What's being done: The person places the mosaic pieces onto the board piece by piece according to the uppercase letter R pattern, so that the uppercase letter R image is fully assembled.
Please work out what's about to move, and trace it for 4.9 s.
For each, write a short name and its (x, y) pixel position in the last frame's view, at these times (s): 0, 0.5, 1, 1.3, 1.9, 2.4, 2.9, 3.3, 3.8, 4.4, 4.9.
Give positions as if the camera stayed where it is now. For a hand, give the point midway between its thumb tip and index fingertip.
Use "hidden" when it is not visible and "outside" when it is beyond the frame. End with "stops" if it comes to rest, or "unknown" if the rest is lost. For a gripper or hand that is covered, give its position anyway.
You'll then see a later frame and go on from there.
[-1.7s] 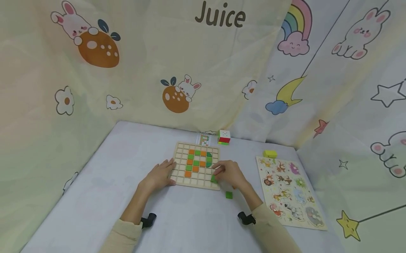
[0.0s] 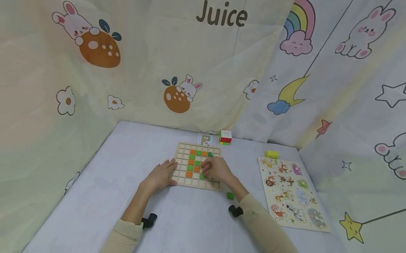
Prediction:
green square mosaic tile: (230, 196) (230, 196) (230, 196) (230, 196) (230, 196) (223, 190) (213, 185) (201, 180) (192, 178) (188, 181) (188, 181)
right hand: (203, 172) (214, 173) (224, 180) (228, 188) (229, 194) (224, 185) (213, 179) (202, 175) (193, 174) (188, 177) (192, 176)

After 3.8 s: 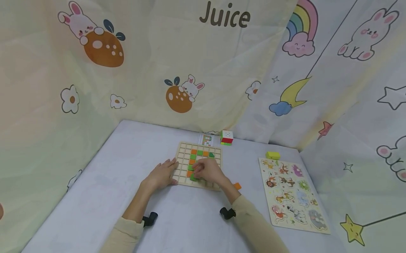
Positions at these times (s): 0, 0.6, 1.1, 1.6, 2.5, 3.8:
right hand: (194, 173) (189, 176) (193, 176) (211, 174) (238, 186) unknown

